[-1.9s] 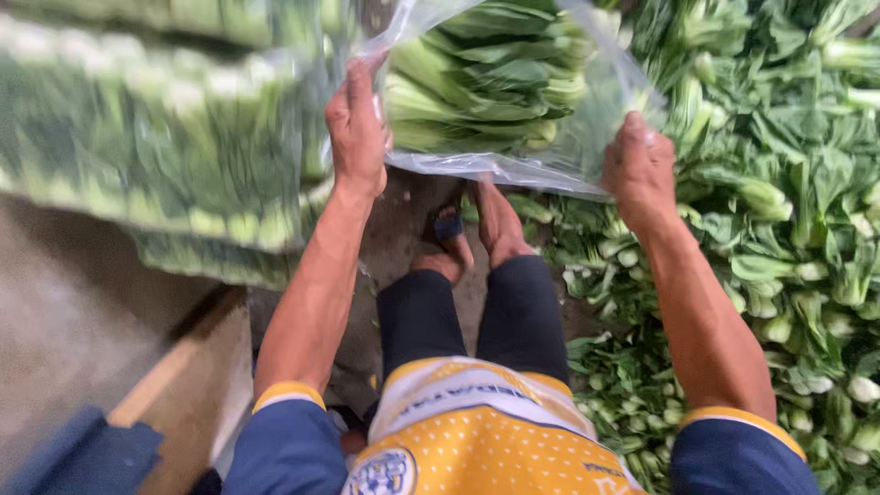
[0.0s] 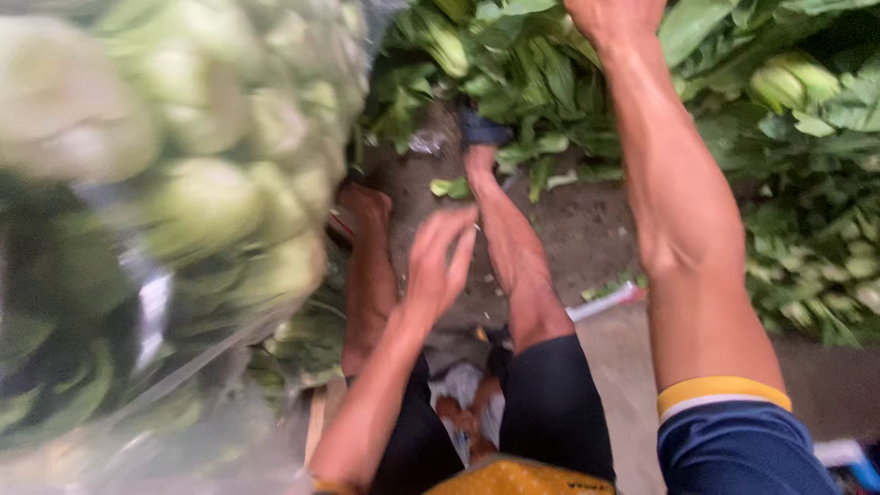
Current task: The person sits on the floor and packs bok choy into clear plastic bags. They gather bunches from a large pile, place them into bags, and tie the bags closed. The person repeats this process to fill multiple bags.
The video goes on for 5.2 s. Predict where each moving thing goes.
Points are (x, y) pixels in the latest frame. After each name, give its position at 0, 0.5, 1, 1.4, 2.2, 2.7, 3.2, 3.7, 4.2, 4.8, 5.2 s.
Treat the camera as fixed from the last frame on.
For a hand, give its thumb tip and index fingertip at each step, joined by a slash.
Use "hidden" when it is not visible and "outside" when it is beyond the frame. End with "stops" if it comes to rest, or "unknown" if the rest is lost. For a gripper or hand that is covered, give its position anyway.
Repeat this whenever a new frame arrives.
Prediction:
clear plastic bag of bok choy: (172, 206) (172, 206) (172, 206) (172, 206) (172, 206) (172, 206) (130, 327) (54, 400) (25, 413) outside outside
bunch of bok choy: hidden (527, 144) (591, 194) (436, 268) (505, 449) outside (61, 454) (159, 398) (65, 395) (71, 313) (39, 327)
left hand: (470, 239)/(473, 217) (541, 188)/(511, 118) (593, 232)/(558, 160) (442, 268)/(429, 237) (479, 375)/(449, 318) outside (185, 369)/(111, 239) (192, 223)/(166, 178) (306, 247)/(213, 174) (294, 267)/(283, 234) (300, 256)/(268, 206)

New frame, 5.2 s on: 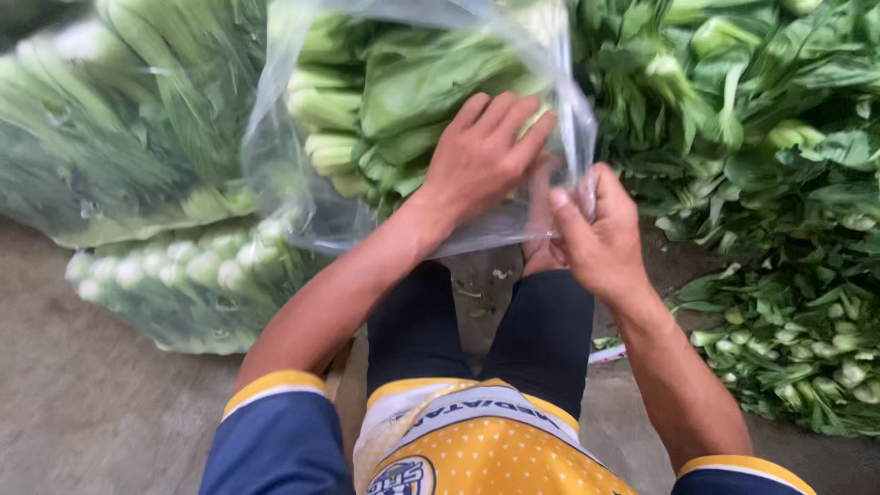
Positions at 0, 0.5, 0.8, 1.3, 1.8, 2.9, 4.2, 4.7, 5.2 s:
clear plastic bag of bok choy: (419, 117) (399, 93) (399, 93) (438, 119) (361, 158) (455, 128) (423, 139) (431, 79) (431, 79)
bunch of bok choy: (437, 91) (449, 79) (458, 124) stops
head of bok choy: (671, 88) (671, 88) (671, 88) (671, 88) hidden (513, 31) (501, 53) outside outside
left hand: (524, 128)/(532, 86) (521, 100)/(523, 38) (369, 250)/(346, 246) (367, 247)/(346, 237) (491, 290)/(489, 276) (501, 27)/outside (563, 48)/(533, 6) (372, 208)/(333, 192) (312, 165)/(228, 144)
right hand: (557, 196)/(575, 206) (624, 183)/(657, 186) (668, 204)/(681, 220) (659, 179)/(661, 183) unknown

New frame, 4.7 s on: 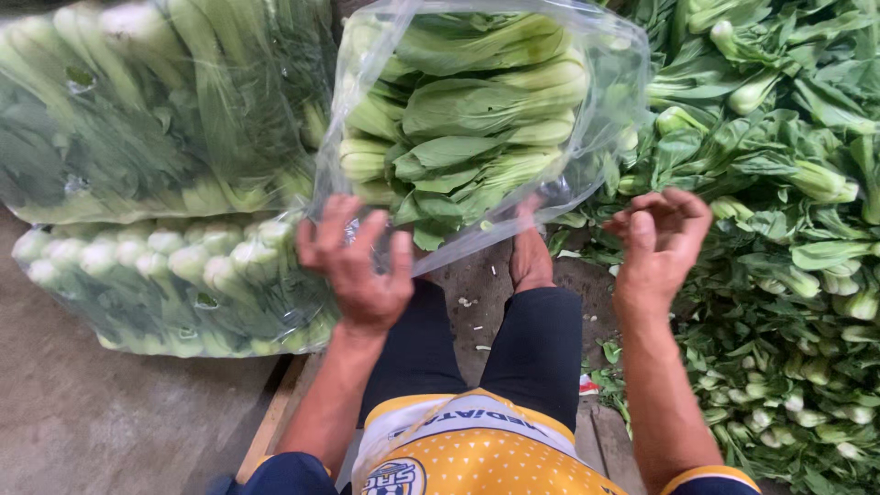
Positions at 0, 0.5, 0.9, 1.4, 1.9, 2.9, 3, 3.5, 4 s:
clear plastic bag of bok choy: (478, 121) (478, 121) (459, 160) (328, 198) (311, 193) (423, 153) (391, 159) stops
head of bok choy: hidden hidden hidden (622, 165) (611, 162) (358, 112) (376, 99) stops
left hand: (408, 227)/(382, 209) (361, 181)/(299, 153) (300, 136)/(299, 123) (305, 331)/(317, 342) (351, 346)/(338, 345) unknown
right hand: (641, 207)/(672, 189) (580, 205)/(636, 184) (547, 230)/(572, 229) (608, 188)/(608, 185) (579, 184)/(596, 166) (385, 130)/(363, 96) (412, 155)/(394, 128) (448, 229)/(442, 206) (433, 113)/(410, 14)

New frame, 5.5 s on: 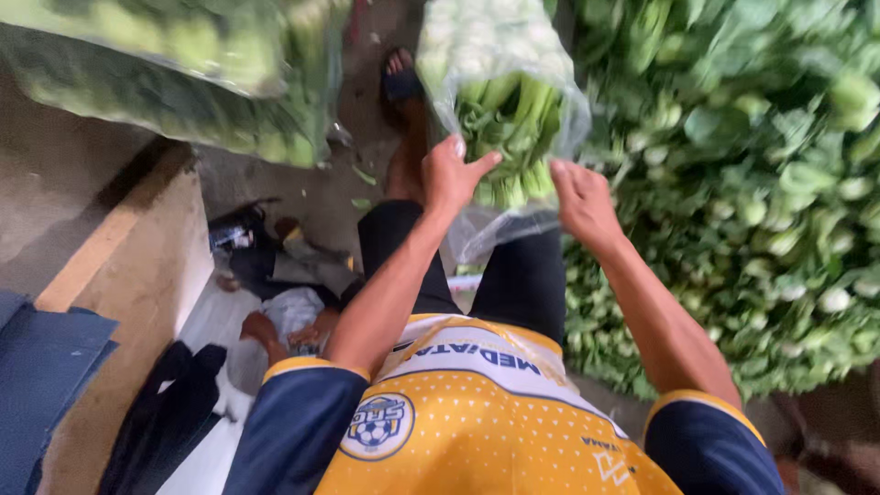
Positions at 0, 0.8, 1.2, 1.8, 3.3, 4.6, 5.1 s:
clear plastic bag of bok choy: (502, 110) (516, 125) (507, 139) (483, 141) (488, 137) (496, 132) (498, 126)
left hand: (506, 157)/(471, 157) (539, 169)/(514, 170) (468, 241)/(457, 254) (450, 253)/(424, 183) (490, 227)/(485, 228) (475, 195)/(471, 192) (480, 176)/(481, 168)
right hand: (552, 169)/(555, 187) (526, 246)/(540, 248) (456, 172)/(463, 162) (564, 217)/(551, 187) (509, 211)/(502, 211) (464, 223)/(467, 179) (481, 204)/(475, 184)

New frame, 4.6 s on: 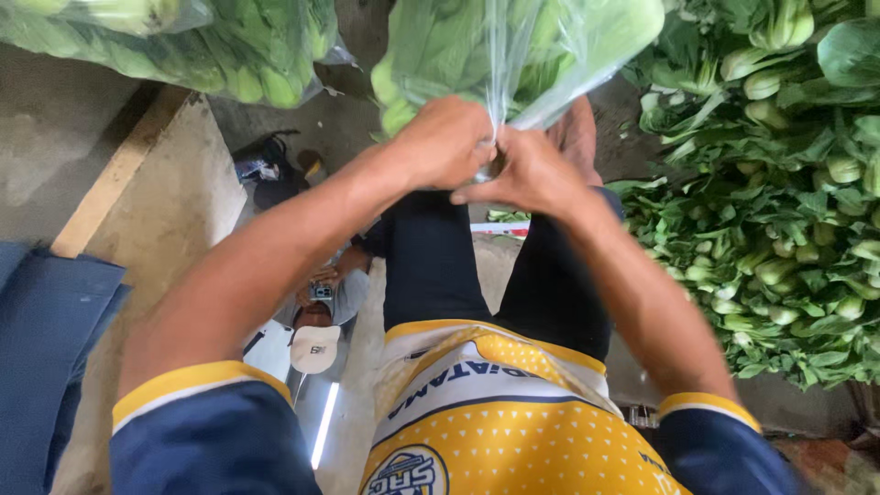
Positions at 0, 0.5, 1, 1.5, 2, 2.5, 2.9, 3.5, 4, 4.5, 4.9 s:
clear plastic bag of bok choy: (509, 62) (507, 53) (512, 46) (503, 47) (499, 60) (510, 63) (514, 54) (509, 41) (506, 35) (503, 40) (496, 40)
left hand: (482, 152)/(479, 146) (484, 130)/(484, 119) (503, 137)/(504, 112) (509, 134)/(503, 118) (522, 147)/(521, 130) (502, 154)/(515, 130) (511, 135)/(498, 138) (477, 160)/(485, 143) (478, 113)/(485, 96) (488, 125)/(489, 120) (447, 83)/(434, 50)
right hand: (462, 193)/(470, 131) (488, 167)/(485, 136) (518, 128)/(507, 140) (525, 114)/(532, 109) (532, 154)/(528, 130) (534, 155)/(526, 166) (574, 167)/(584, 162) (506, 178)/(517, 133) (487, 149)/(500, 107) (499, 141)/(504, 122) (555, 117)/(570, 104)

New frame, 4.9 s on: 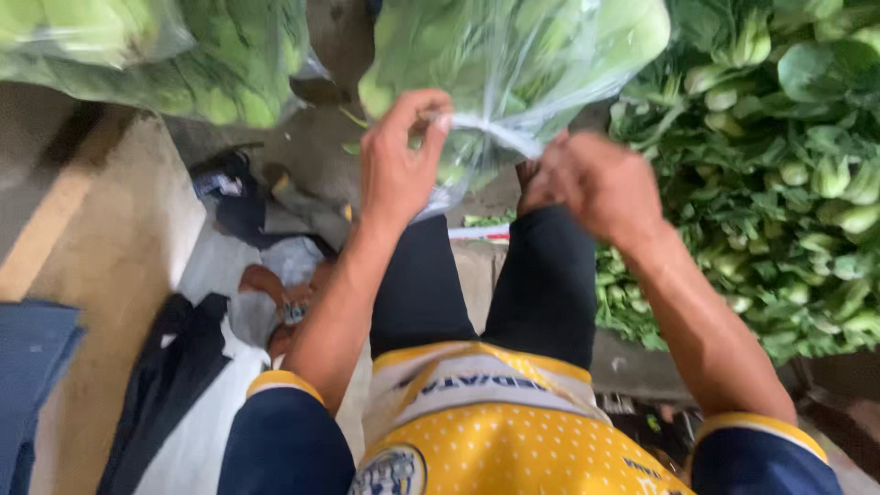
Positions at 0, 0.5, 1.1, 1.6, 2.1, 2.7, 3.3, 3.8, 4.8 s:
clear plastic bag of bok choy: (509, 76) (519, 82) (489, 134) (463, 100) (457, 106) (430, 97) (451, 81) stops
left hand: (450, 111)/(437, 79) (414, 212)/(404, 200) (474, 345)/(467, 351) (466, 238)/(459, 225) (452, 176)/(444, 180) (452, 170)/(463, 156) (425, 102)/(413, 107) (452, 138)/(451, 137) (456, 134)/(459, 107)
right hand: (553, 141)/(568, 130) (664, 92)/(661, 83) (555, 326)/(562, 350) (499, 247)/(469, 202) (443, 193)/(454, 169) (468, 180)/(463, 151) (527, 119)/(526, 124) (461, 161)/(457, 115) (467, 157)/(467, 129)

